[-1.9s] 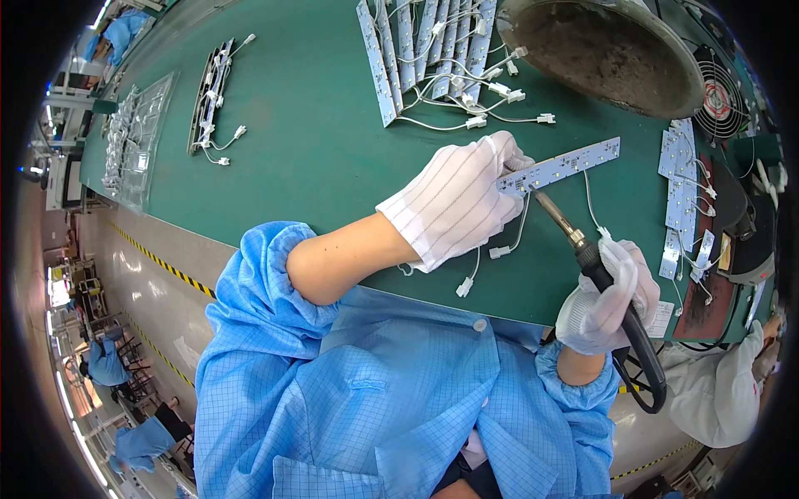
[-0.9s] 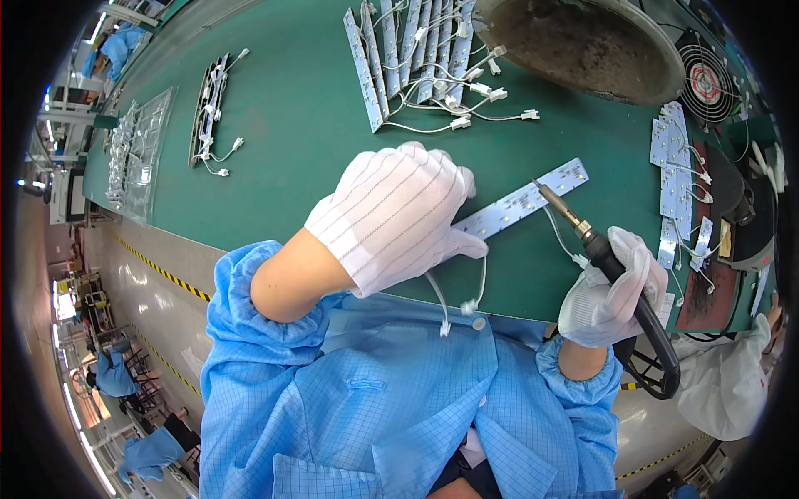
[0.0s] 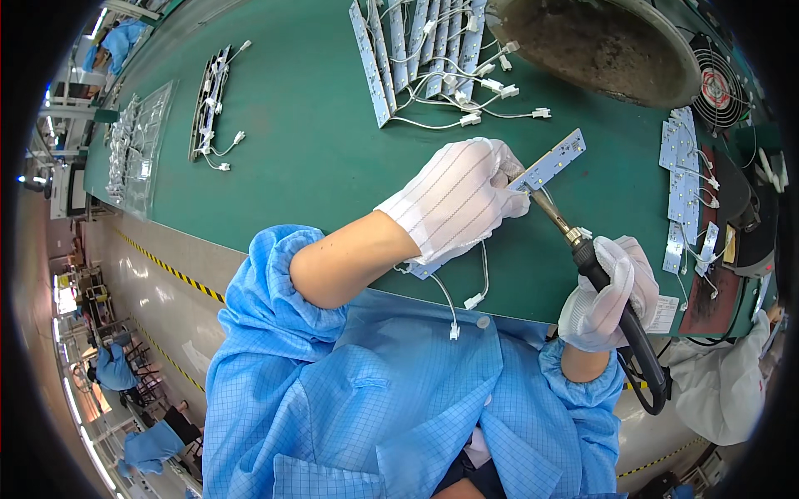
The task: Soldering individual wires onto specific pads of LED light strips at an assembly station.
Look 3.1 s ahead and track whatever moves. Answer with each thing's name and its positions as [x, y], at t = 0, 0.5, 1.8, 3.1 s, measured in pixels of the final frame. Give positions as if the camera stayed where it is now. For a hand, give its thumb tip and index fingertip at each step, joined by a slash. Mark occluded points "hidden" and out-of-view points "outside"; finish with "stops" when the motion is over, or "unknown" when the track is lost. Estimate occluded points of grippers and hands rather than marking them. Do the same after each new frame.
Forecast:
black-handled soldering iron: [594, 271] [592, 272] [626, 271] [614, 276]
LED strip with white wires: [502, 200] [501, 201] [463, 241] [471, 241]
left hand: [517, 205]/[500, 188] [520, 207]/[504, 190] [533, 197]/[498, 169] [536, 209]/[533, 185]
right hand: [607, 283]/[614, 250] [602, 274]/[611, 255] [630, 253]/[647, 250] [631, 290]/[635, 256]

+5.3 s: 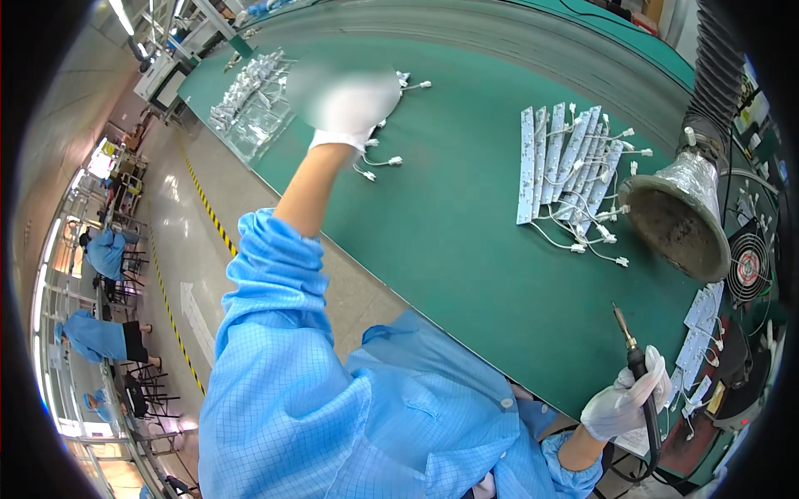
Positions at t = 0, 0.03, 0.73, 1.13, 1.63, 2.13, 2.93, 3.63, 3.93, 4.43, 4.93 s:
black-handled soldering iron: [639, 371] [640, 369] [640, 371] [667, 375] [669, 376] [669, 378] [615, 368] stops
LED strip with white wires: [527, 166] [527, 166] [498, 99] [572, 292] [504, 177] [575, 306] [583, 298] stops
left hand: [389, 97]/[379, 97] [417, 97]/[406, 96] [508, 135]/[508, 116] [547, 321]/[548, 292] [485, 265]/[516, 237] [575, 330]/[590, 292] [579, 314]/[591, 291] [581, 308]/[583, 294] stops
right hand: [645, 365]/[663, 354] [644, 363]/[662, 354] [637, 359]/[667, 354] [674, 380]/[681, 359] [673, 383]/[690, 363] [668, 380]/[684, 368] [624, 374]/[630, 356] stops

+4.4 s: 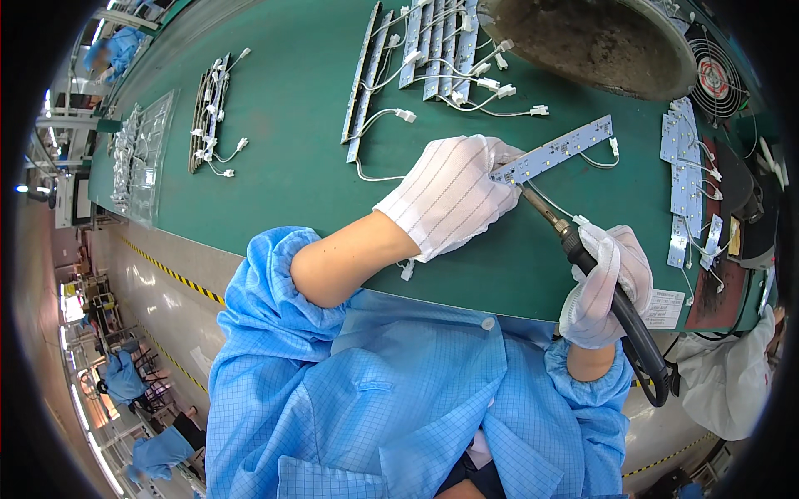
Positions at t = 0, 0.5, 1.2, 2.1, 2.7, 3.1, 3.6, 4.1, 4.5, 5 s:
black-handled soldering iron: [586, 261] [584, 261] [625, 256] [598, 264] [605, 266] [600, 265] [611, 266] [634, 261] [618, 266] [611, 265]
LED strip with white wires: [507, 175] [507, 176] [500, 205] [506, 189] [505, 187] [503, 185] [498, 194] [474, 228] [473, 234] [471, 234]
left hand: [507, 192]/[509, 169] [508, 193]/[510, 174] [498, 225]/[486, 173] [517, 208]/[517, 194] [520, 202]/[509, 182] [517, 203]/[504, 177] [517, 204]/[504, 183] [535, 182]/[503, 163] [537, 201]/[527, 180] [536, 202]/[524, 182]
right hand: [600, 257]/[600, 238] [597, 262]/[600, 238] [634, 254]/[643, 229] [605, 266]/[617, 251] [601, 269]/[606, 244] [615, 269]/[616, 241] [614, 268]/[614, 241] [638, 254]/[651, 234] [632, 281]/[642, 245] [620, 270]/[630, 245]

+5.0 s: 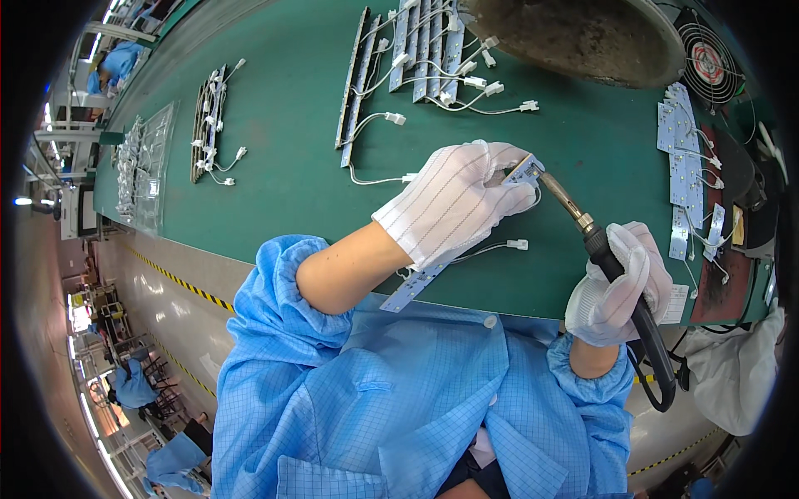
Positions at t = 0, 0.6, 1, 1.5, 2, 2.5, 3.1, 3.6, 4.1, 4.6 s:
black-handled soldering iron: [607, 259] [612, 259] [606, 261] [623, 248] [632, 245] [628, 249] [634, 279] [637, 260] [639, 244] [641, 264]
LED strip with white wires: [464, 233] [464, 232] [462, 233] [436, 230] [172, 143] hidden hidden hidden hidden hidden
bunch of wired LED strips: [208, 124] [208, 124] [208, 124] [208, 124] [208, 124] [215, 118] [215, 66] [252, 2] outside outside
left hand: [529, 198]/[517, 179] [524, 204]/[520, 167] [524, 199]/[518, 165] [433, 268]/[434, 207] [176, 135]/[174, 133] [233, 135]/[214, 131] [216, 104]/[213, 97] [246, 26]/[240, 21] outside outside
right hand: [617, 264]/[626, 238] [616, 260]/[635, 233] [621, 262]/[628, 239] [621, 239]/[630, 214] [634, 246]/[663, 226] [629, 247]/[654, 220] [635, 272]/[638, 250] [640, 271]/[646, 256] [639, 258]/[652, 240] [632, 277]/[647, 253]

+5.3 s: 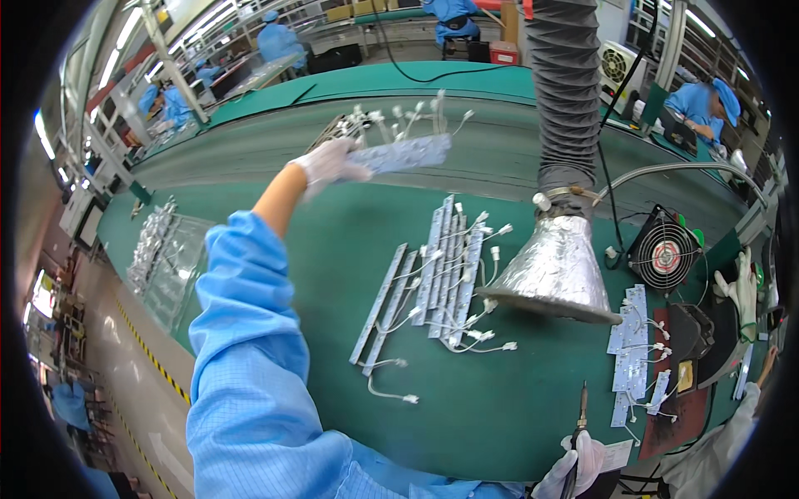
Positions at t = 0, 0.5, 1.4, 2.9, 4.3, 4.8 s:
LED strip with white wires: [378, 303] [378, 303] [378, 303] [378, 303] [375, 313] [393, 257]
LED strip with white wires: [391, 313] [391, 313] [391, 313] [391, 313] [392, 313] [410, 257]
batch of wired LED strips: [396, 155] [297, 275] [286, 289] [291, 282] [346, 290] [368, 252]
left hand: [365, 180]/[355, 158] [265, 245]/[251, 232] [298, 287]/[292, 283] [351, 300]/[332, 282] [369, 377]/[390, 337] [416, 325]/[415, 290]
right hand: [570, 451]/[584, 433] [578, 444]/[588, 428] [582, 440]/[591, 420] [573, 439]/[579, 424] stops

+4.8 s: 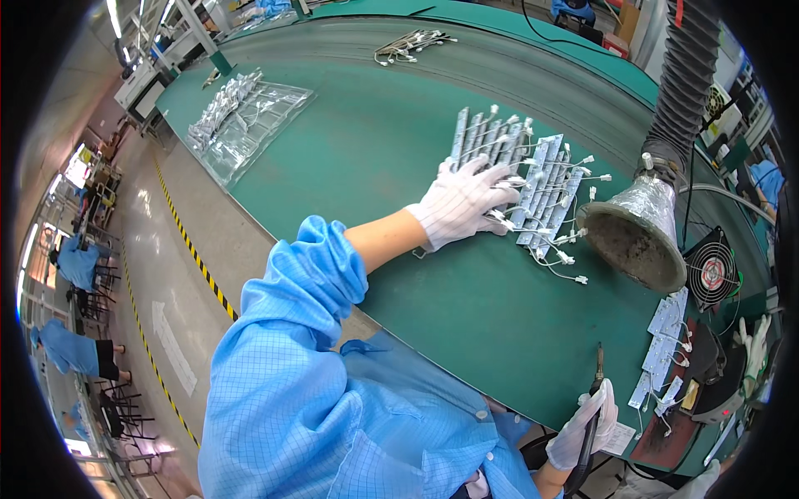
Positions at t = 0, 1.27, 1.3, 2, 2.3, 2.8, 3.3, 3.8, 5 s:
black-handled soldering iron: [595, 398] [658, 397] [654, 394] [568, 380] [567, 378] [569, 384] [563, 383] [581, 387] [571, 386]
batch of wired LED strips: [479, 150] [491, 176] stops
LED strip with white wires: hidden [537, 302] [535, 312] [538, 314] [538, 313] [537, 313] [537, 313] [507, 316] [529, 325]
left hand: [501, 232]/[512, 200] [491, 310]/[491, 306] [503, 331]/[491, 330] [528, 325]/[522, 320] [530, 323]/[526, 316] [527, 322]/[526, 310] [528, 324]/[526, 314] [495, 336]/[479, 311] [541, 337]/[530, 319]
right hand: [595, 397]/[605, 385] [636, 402]/[656, 390] [636, 401]/[657, 390] [572, 381]/[581, 370] [571, 384]/[579, 364] [574, 391]/[586, 372] [569, 388]/[578, 373] [584, 388]/[595, 378] [572, 389]/[586, 383]

